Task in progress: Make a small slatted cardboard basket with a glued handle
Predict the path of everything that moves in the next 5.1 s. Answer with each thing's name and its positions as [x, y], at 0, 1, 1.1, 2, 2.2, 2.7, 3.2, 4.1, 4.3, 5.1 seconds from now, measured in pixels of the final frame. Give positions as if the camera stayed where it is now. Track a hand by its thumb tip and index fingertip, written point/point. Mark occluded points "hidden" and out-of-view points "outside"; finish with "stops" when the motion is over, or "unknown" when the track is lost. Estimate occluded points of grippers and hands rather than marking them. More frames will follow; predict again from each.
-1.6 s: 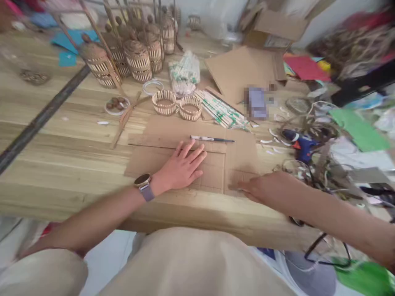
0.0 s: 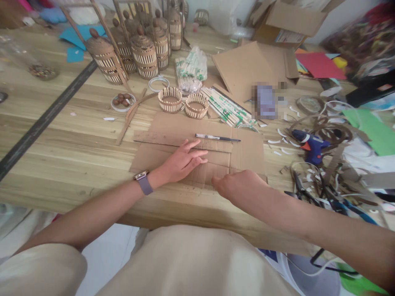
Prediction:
cardboard sheet with marked lines: [204, 156] [204, 156] [204, 156] [204, 156] [204, 156] [204, 156] [204, 156] [204, 156] [201, 156] [192, 153]
left hand: [203, 159]/[208, 162] [212, 197]/[223, 176] [212, 197]/[223, 175] [212, 197]/[223, 175] [212, 197]/[222, 175] [212, 198]/[222, 175] [213, 199]/[221, 174] [211, 199]/[221, 175] [213, 200]/[222, 174] [224, 211]/[233, 181]
right hand: [241, 189]/[223, 186] [247, 191]/[237, 190] [248, 191]/[238, 191] [261, 194]/[249, 194] [266, 195]/[251, 192] unknown

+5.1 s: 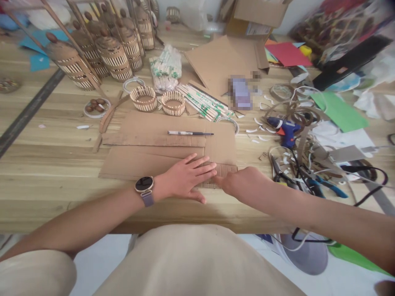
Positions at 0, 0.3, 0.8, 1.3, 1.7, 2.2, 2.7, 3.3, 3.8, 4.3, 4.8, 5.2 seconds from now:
yellow and black utility knife: [283, 185] [294, 187] [311, 191] hidden hidden hidden hidden [319, 193] hidden hidden hidden hidden
right hand: [238, 183]/[220, 178] [250, 183]/[231, 183] [262, 185]/[239, 181] [265, 185]/[259, 188] [233, 183]/[230, 182] [221, 181]/[218, 179] [235, 183]/[226, 182] [260, 187]/[252, 188] [257, 186]/[252, 189] [257, 187]/[254, 190] [256, 190]/[251, 188] [256, 188]/[259, 189]

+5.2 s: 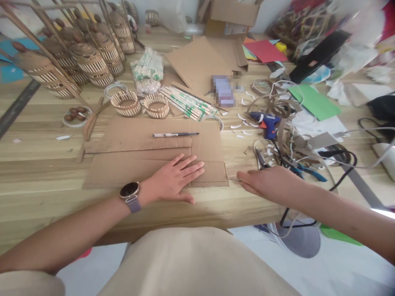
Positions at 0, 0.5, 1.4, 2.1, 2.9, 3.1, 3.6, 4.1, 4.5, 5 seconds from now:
yellow and black utility knife: hidden hidden hidden [261, 179] hidden hidden hidden [283, 169] [306, 172] [326, 171]
cardboard sheet with marked lines: [158, 153] [158, 153] [158, 153] [174, 153] stops
left hand: [195, 206]/[204, 170] [196, 206]/[203, 172] [195, 206]/[203, 170] [180, 199]/[185, 163] [167, 193]/[174, 165] stops
right hand: [242, 182]/[246, 182] [212, 181]/[204, 173] [258, 179]/[258, 179] [239, 170]/[238, 164] [202, 180]/[201, 177] [204, 178]/[200, 177] [210, 177]/[202, 179] [237, 174]/[226, 176] [256, 172]/[241, 174] [269, 172]/[258, 174]

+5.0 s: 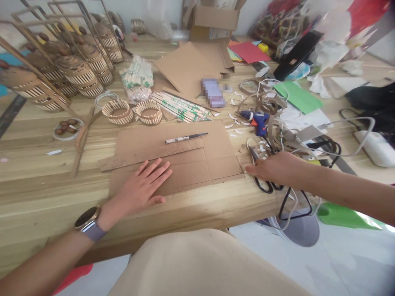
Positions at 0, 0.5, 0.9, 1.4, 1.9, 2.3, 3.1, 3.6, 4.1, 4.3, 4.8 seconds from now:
yellow and black utility knife: [315, 163] [347, 161] [258, 174] [243, 145] [219, 160] [219, 161] [219, 160] [231, 160] [261, 147] [243, 151] [221, 160]
cardboard sheet with marked lines: [174, 159] [174, 159] [174, 159] [179, 149] stops
left hand: [166, 202]/[171, 171] [166, 202]/[171, 171] [167, 201]/[171, 170] [172, 184]/[173, 159] [162, 167]/[164, 150] unknown
right hand: [263, 168]/[253, 171] [274, 164]/[268, 166] [235, 168]/[235, 161] [233, 152]/[238, 147] [190, 174]/[184, 175] [189, 174]/[179, 176] [191, 174]/[181, 177] [202, 171]/[191, 175] [217, 164]/[210, 165] [198, 168]/[197, 169] [187, 173]/[185, 177]

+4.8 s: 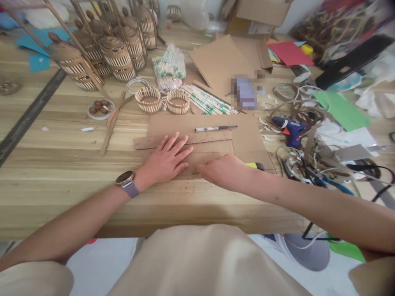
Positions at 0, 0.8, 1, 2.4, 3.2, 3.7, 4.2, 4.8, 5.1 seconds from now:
yellow and black utility knife: [251, 165] [250, 166] [261, 166] [240, 163] [237, 159] [246, 161] [270, 159] [237, 162] [237, 162]
right hand: [210, 172]/[207, 175] [214, 173]/[204, 175] [225, 172]/[212, 173] [202, 172]/[194, 172] [202, 169]/[193, 170] [211, 170]/[202, 173] [229, 167]/[219, 169] [201, 170]/[196, 172] [201, 170]/[194, 171]

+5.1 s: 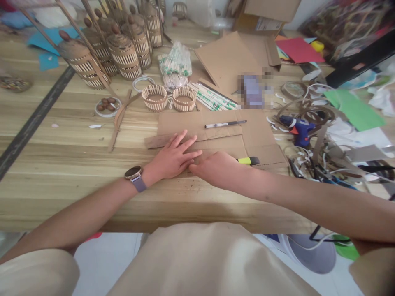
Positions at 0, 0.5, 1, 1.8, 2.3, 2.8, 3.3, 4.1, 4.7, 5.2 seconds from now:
yellow and black utility knife: [244, 161] [255, 161] [308, 158] [237, 162] [236, 162] [235, 163] [252, 162] [237, 161] [238, 163] [273, 159]
right hand: [207, 168]/[199, 169] [218, 169]/[209, 171] [245, 164]/[243, 166] [198, 170]/[196, 171] [198, 170]/[192, 170] [198, 172]/[189, 171] [217, 170]/[207, 172] [199, 169]/[195, 170] [201, 171]/[192, 170] [226, 167]/[224, 170]

